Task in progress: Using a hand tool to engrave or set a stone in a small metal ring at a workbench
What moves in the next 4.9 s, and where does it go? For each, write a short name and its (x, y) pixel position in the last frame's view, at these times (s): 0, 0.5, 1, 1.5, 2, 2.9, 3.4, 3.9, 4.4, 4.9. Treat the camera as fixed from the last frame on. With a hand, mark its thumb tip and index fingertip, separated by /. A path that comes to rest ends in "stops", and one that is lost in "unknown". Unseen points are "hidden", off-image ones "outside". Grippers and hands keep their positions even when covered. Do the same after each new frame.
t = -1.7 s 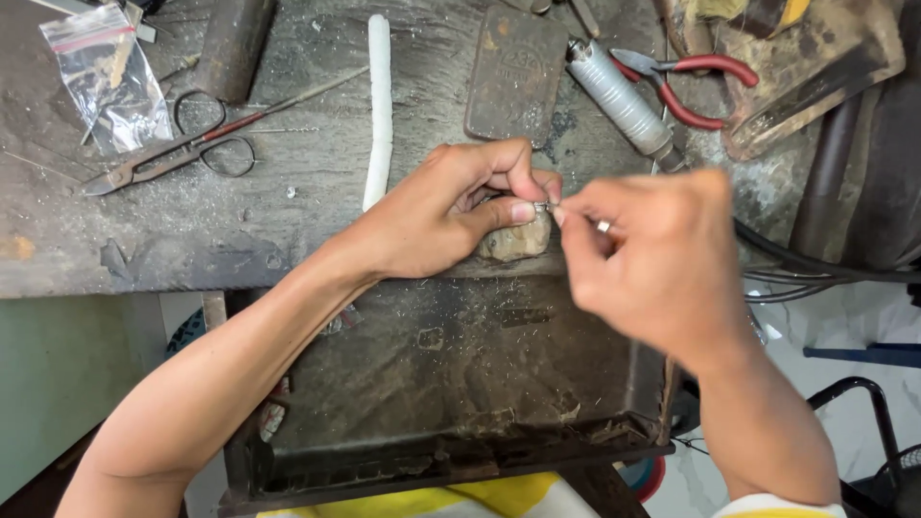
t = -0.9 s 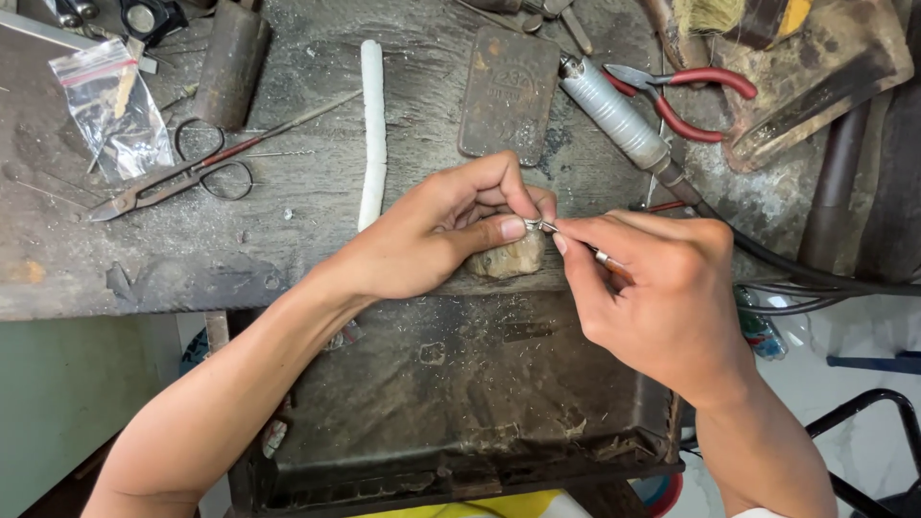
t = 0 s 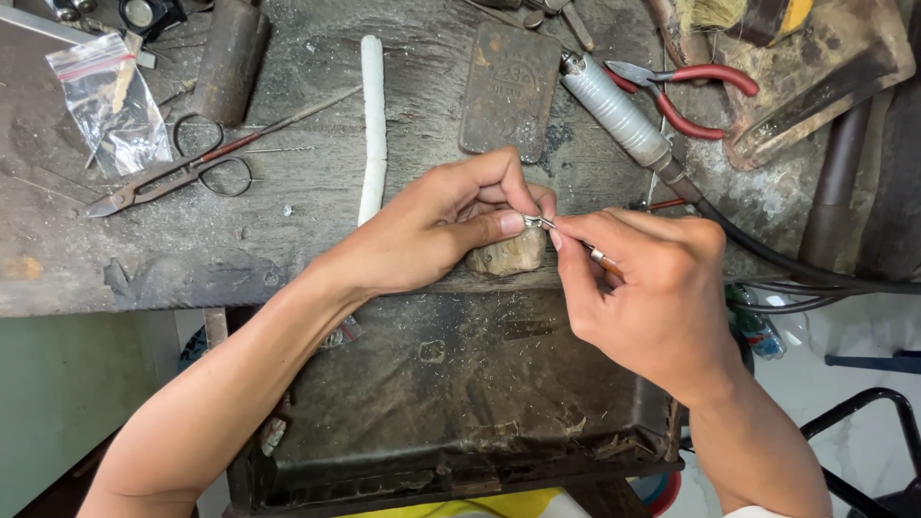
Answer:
left hand: (526, 218)/(518, 224) (525, 220)/(518, 228) (525, 221)/(521, 229) (525, 218)/(518, 226) (524, 220)/(517, 225) (526, 221)/(522, 230) (533, 216)/(526, 224) (529, 214)/(541, 213) (532, 218)/(518, 223) (530, 219)/(525, 220)
right hand: (566, 225)/(556, 232) (560, 228)/(559, 239) (564, 223)/(558, 240) (562, 224)/(568, 249) (562, 221)/(563, 233) (562, 213)/(580, 263) (572, 226)/(568, 222) (575, 230)/(568, 230) (572, 225)/(563, 230) (569, 226)/(559, 230)

